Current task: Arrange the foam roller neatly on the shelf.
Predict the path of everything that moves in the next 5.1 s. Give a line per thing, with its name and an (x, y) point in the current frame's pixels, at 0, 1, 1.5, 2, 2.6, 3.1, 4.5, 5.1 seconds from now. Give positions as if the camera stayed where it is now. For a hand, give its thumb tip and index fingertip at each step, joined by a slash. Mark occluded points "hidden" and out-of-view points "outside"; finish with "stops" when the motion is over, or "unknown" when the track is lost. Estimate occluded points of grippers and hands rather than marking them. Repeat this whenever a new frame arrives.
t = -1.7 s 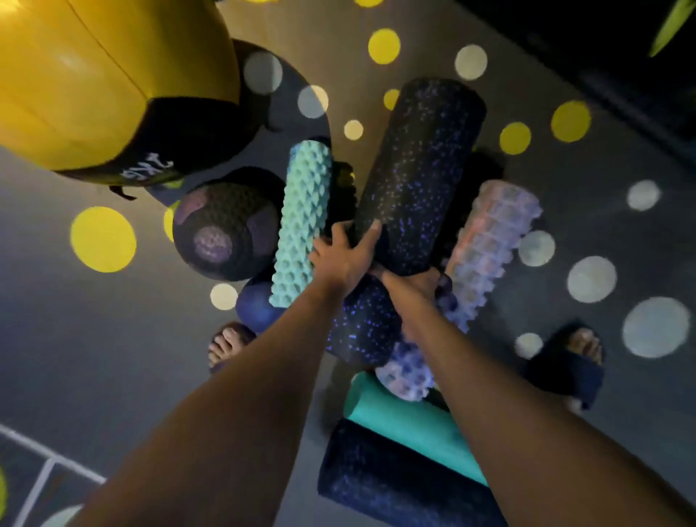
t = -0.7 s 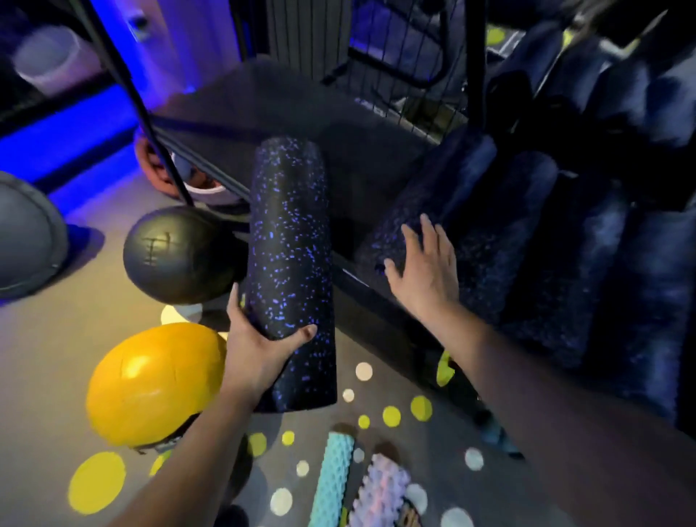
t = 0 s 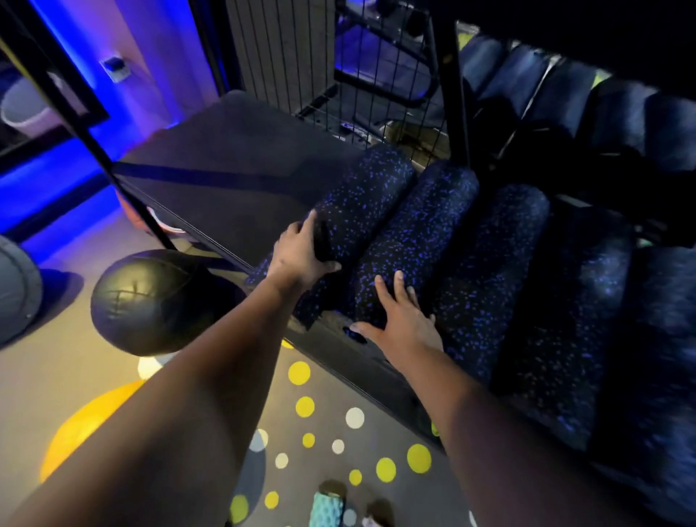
small knobby turquoise foam roller: (325, 511) (325, 511) (325, 511) (325, 511) outside outside hidden hidden
knobby lilac foam roller: (373, 522) (373, 522) (373, 522) outside outside outside hidden hidden
left hand: (339, 269)/(309, 210) (312, 278)/(284, 241) outside outside outside outside unknown
right hand: (354, 322)/(379, 273) (347, 320)/(376, 272) (346, 477)/(349, 451) outside outside outside unknown

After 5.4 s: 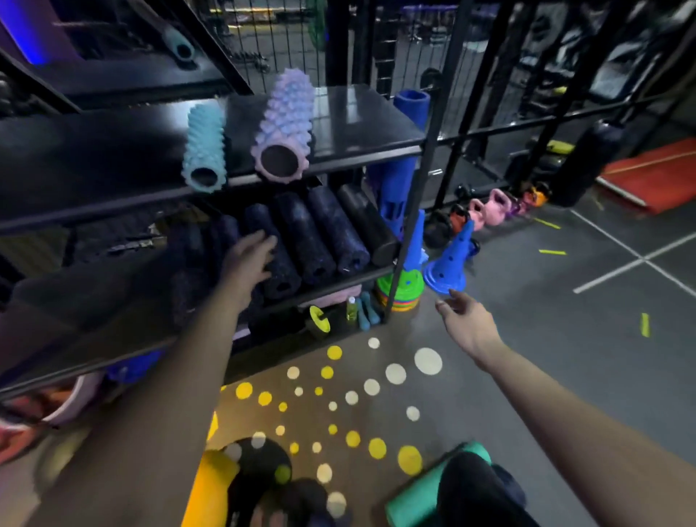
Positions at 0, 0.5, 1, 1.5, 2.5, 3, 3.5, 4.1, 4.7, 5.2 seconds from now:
black foam roller with blue speckles: (465, 525) (465, 525) (465, 525) (472, 492) (387, 403) (348, 263) (338, 216) hidden hidden hidden
smooth teal foam roller: (430, 491) (430, 491) (461, 471) (440, 473) (460, 450) (460, 450) (460, 450) (460, 450) (342, 407) (276, 339)
left hand: (274, 238)/(266, 232) (418, 400)/(412, 394) (462, 492)/(451, 475) (431, 512)/(408, 493) (391, 403)/(378, 408) (346, 271)/(331, 269) (348, 237)/(322, 245) (352, 400)/(334, 392) (365, 432)/(351, 440) (294, 377)/(287, 380)
right hand: (439, 302)/(445, 293) (478, 388)/(481, 383) (497, 516)/outside (454, 498)/(479, 519) (401, 406)/(401, 409) (363, 272)/(365, 269) (353, 236)/(354, 238) (369, 379)/(373, 383) (346, 406)/(355, 414) (278, 390)/(249, 337)

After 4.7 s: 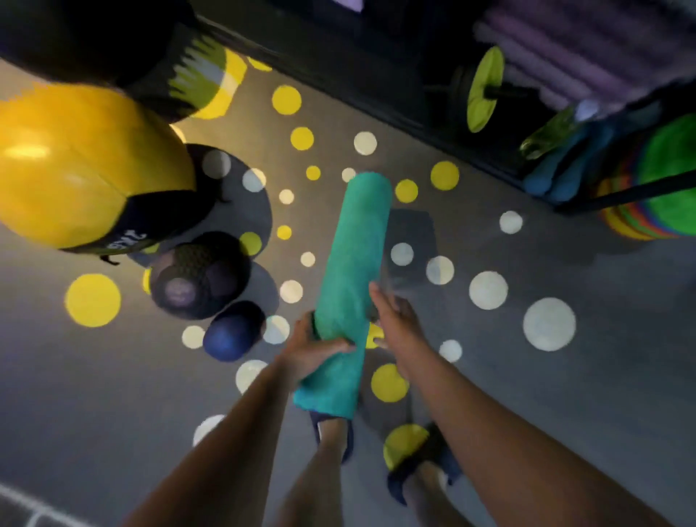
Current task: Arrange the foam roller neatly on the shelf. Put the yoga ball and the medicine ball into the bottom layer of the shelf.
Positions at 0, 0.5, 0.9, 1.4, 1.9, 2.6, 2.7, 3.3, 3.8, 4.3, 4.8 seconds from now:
large yellow 2 kg medicine ball: (92, 168) (92, 168) (92, 168) (92, 168) (92, 168) (92, 168) (92, 168) (92, 168) (92, 168) (111, 180) outside

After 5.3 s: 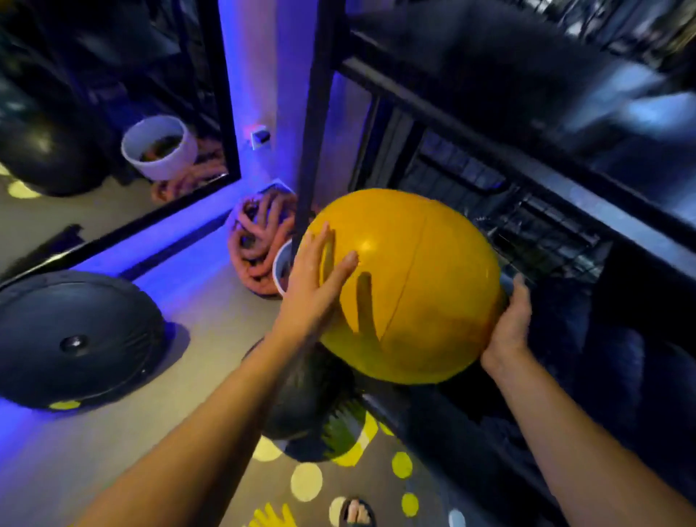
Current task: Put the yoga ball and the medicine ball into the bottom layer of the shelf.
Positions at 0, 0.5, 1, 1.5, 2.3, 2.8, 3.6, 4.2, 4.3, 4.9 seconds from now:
black foam roller with blue speckles: (549, 331) (549, 331) (549, 331) (549, 331) (549, 331) (549, 331) (657, 393) outside outside outside
large yellow 2 kg medicine ball: (402, 286) (413, 241) (413, 237) (405, 263) stops
left hand: (359, 257)/(336, 228) (400, 264)/(415, 227) (374, 263)/(384, 223) (271, 388)/(273, 371) (274, 381)/(270, 372) (438, 379)/(443, 372) outside/(677, 413) outside (627, 488)/(641, 485) (260, 382)/(261, 379)
right hand: (510, 276)/(482, 274) (439, 247)/(472, 237) (445, 244)/(476, 241) (345, 372)/(352, 374) (329, 384)/(348, 388) (500, 388)/(549, 411) outside outside outside (314, 403)/(324, 383)

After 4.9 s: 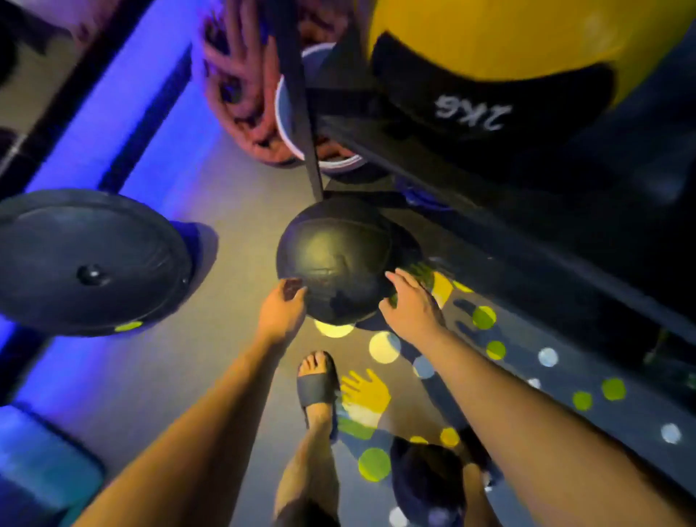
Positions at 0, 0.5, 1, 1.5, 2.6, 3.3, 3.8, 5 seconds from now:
large black medicine ball: (337, 261) (340, 266) (360, 329) (368, 358) outside outside outside outside
black and purple medicine ball: (430, 486) (430, 486) (430, 486) (430, 486) (430, 486) (430, 486) (430, 486) outside
left hand: (305, 291)/(305, 286) (293, 250)/(294, 248) (313, 279)/(322, 296) (332, 323)/(296, 313) outside outside outside/(582, 517) (458, 526)/(441, 499)
right hand: (384, 301)/(390, 272) (368, 253)/(373, 250) (396, 295)/(393, 318) (466, 335)/(466, 335) outside outside outside outside

